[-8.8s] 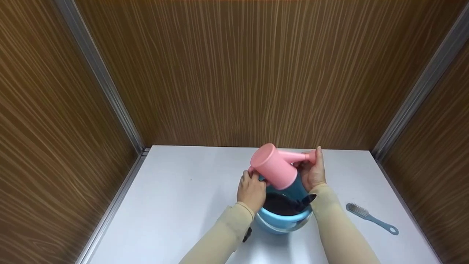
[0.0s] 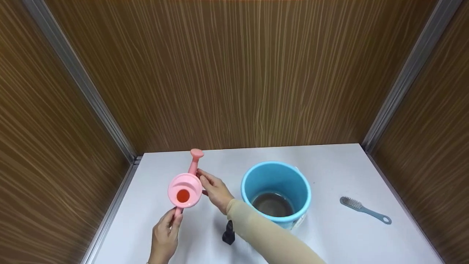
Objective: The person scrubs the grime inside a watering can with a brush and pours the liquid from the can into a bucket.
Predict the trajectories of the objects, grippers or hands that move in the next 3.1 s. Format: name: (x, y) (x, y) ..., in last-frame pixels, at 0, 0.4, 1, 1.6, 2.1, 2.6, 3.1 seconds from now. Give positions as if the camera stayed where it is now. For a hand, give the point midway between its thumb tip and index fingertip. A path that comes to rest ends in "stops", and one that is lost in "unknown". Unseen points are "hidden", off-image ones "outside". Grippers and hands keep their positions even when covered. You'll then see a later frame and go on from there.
pink watering can: (185, 190) (189, 198) (191, 203) (195, 207) stops
left hand: (187, 208) (189, 214) (193, 219) (198, 222) stops
right hand: (202, 171) (203, 182) (206, 192) (210, 199) stops

